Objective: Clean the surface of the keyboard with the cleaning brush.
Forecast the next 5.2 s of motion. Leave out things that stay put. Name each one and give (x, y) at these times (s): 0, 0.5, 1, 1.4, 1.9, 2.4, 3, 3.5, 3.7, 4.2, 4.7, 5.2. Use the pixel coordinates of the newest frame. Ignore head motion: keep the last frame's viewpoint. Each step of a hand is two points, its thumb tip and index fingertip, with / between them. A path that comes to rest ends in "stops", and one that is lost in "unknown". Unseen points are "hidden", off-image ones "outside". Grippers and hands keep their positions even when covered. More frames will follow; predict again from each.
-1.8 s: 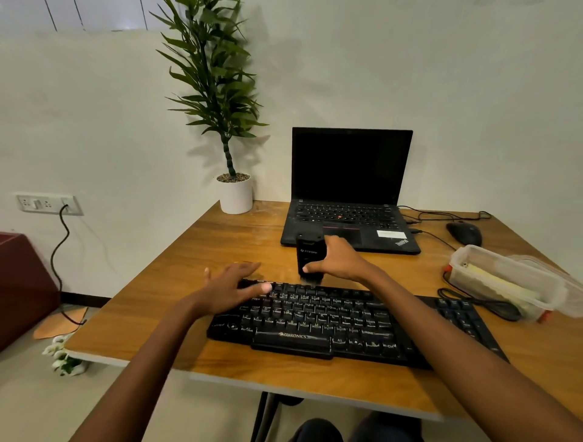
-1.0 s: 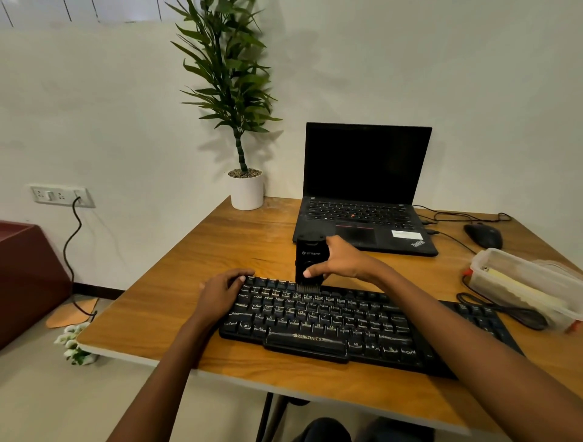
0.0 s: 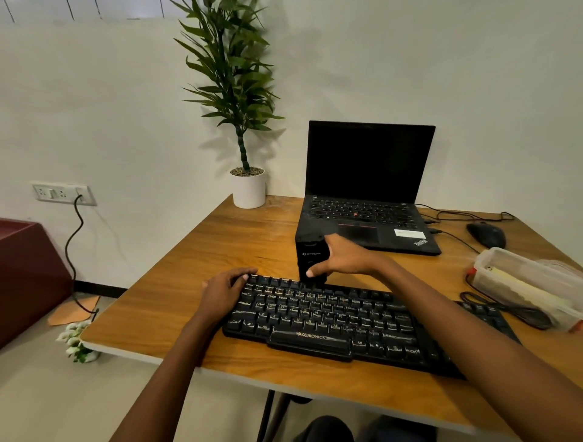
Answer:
black cleaning brush: (312, 261) (307, 253) (301, 250) (300, 256) (298, 258) (292, 254) (286, 255) (282, 254) (281, 254) (277, 254) (270, 253) (261, 252)
right hand: (309, 273)/(304, 251) (301, 268)/(301, 247) (295, 264)/(297, 245) (294, 269)/(295, 248) (293, 271)/(292, 251) (286, 269)/(286, 247) (278, 266)/(280, 246) (273, 266)/(274, 243) (273, 266)/(275, 245) (268, 265)/(271, 247) (261, 263)/(263, 243) (251, 262)/(256, 246)

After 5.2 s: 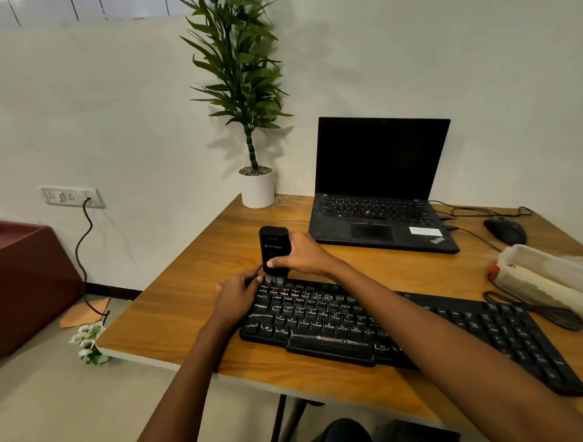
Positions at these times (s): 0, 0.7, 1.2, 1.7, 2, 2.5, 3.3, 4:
black cleaning brush: (275, 253) (284, 261) (287, 259) (397, 270) (446, 269) (276, 257) (415, 260) (272, 259)
left hand: (261, 273)/(265, 259) (260, 276)/(248, 251) (259, 275)/(246, 249) (259, 274)/(251, 248) (258, 273)/(250, 248) (257, 278)/(252, 250) (260, 275)/(268, 259) (254, 280)/(266, 272)
right hand: (266, 264)/(269, 247) (281, 277)/(276, 252) (286, 278)/(281, 254) (395, 286)/(384, 265) (447, 288)/(430, 261) (270, 275)/(270, 251) (415, 276)/(408, 253) (262, 274)/(264, 240)

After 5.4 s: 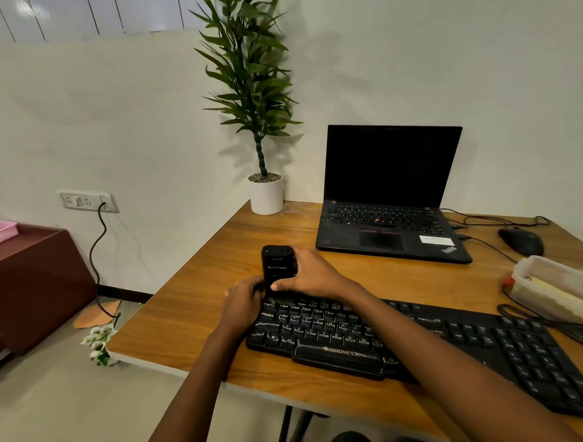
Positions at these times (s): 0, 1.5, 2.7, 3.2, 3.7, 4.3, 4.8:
black cleaning brush: (280, 272) (291, 275) (321, 275) (311, 273) (319, 272) (318, 270) (337, 281)
left hand: (256, 290)/(272, 284) (269, 279)/(276, 283) stops
right hand: (272, 288)/(274, 255) (285, 290)/(282, 258) (313, 295)/(309, 263) (303, 288)/(301, 257) (310, 289)/(311, 259) (313, 287)/(311, 259) (327, 297)/(323, 262)

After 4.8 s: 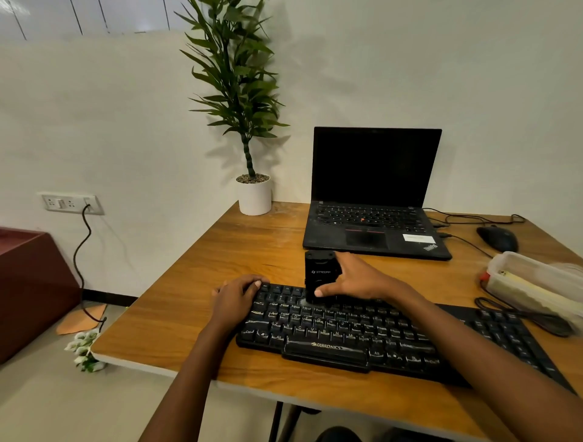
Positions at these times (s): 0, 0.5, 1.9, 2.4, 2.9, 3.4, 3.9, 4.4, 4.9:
black cleaning brush: (322, 278) (324, 271) (343, 278) (349, 274) (374, 272) (369, 276) stops
left hand: (257, 277)/(267, 276) (259, 279)/(269, 277) (257, 279)/(266, 276) (259, 279)/(270, 277) (347, 344)/(343, 267) (346, 357)/(349, 272) (347, 357)/(348, 276) stops
right hand: (312, 294)/(308, 260) (316, 286)/(313, 254) (335, 286)/(332, 254) (340, 282)/(340, 252) (364, 279)/(368, 251) (360, 286)/(359, 253) (365, 287)/(363, 255) (362, 291)/(359, 257) (364, 286)/(361, 256)

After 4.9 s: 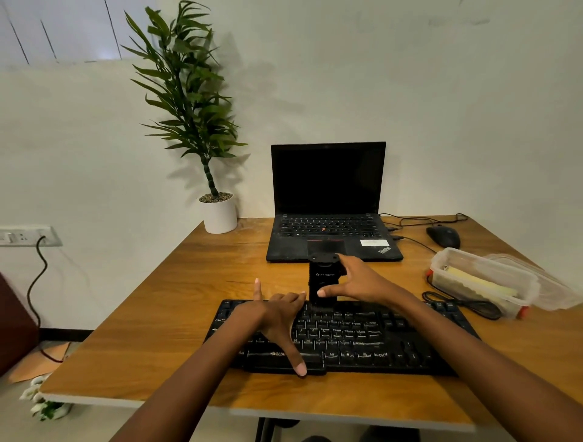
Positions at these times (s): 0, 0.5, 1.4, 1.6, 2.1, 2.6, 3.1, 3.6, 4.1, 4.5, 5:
black cleaning brush: (324, 282) (324, 281) (344, 285) (347, 287) (350, 282) (369, 283) (377, 286) (393, 300) (419, 287) (385, 295) (385, 299)
left hand: (304, 363)/(305, 285) (305, 363)/(306, 285) (305, 362)/(314, 285) (304, 362)/(313, 285) (306, 361)/(316, 285) (305, 362)/(316, 284) (305, 363)/(315, 284) (307, 364)/(315, 283) (344, 367)/(352, 282) (351, 368)/(362, 280) (351, 367)/(355, 280)
right hand: (318, 292)/(315, 264) (316, 292)/(318, 262) (334, 297)/(331, 264) (339, 295)/(336, 264) (342, 294)/(343, 263) (362, 295)/(362, 267) (368, 295)/(371, 265) (378, 308)/(394, 281) (398, 280)/(409, 269) (365, 303)/(379, 280) (362, 304)/(377, 279)

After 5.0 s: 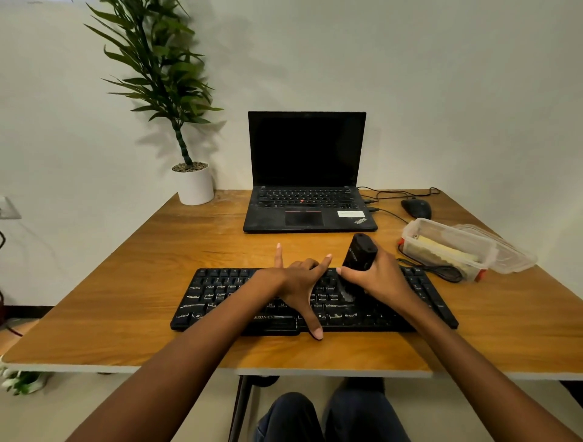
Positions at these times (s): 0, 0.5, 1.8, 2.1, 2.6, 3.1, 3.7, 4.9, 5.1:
black cleaning brush: (357, 263) (359, 262) (357, 264) (354, 262) (365, 277) (357, 272) (343, 258) (352, 287) (347, 278)
right hand: (335, 269)/(350, 245) (337, 266)/(350, 245) (334, 267)/(351, 245) (332, 266)/(347, 242) (341, 279)/(355, 260) (336, 274)/(350, 255) (322, 259)/(338, 245) (328, 289)/(343, 273) (322, 282)/(337, 269)

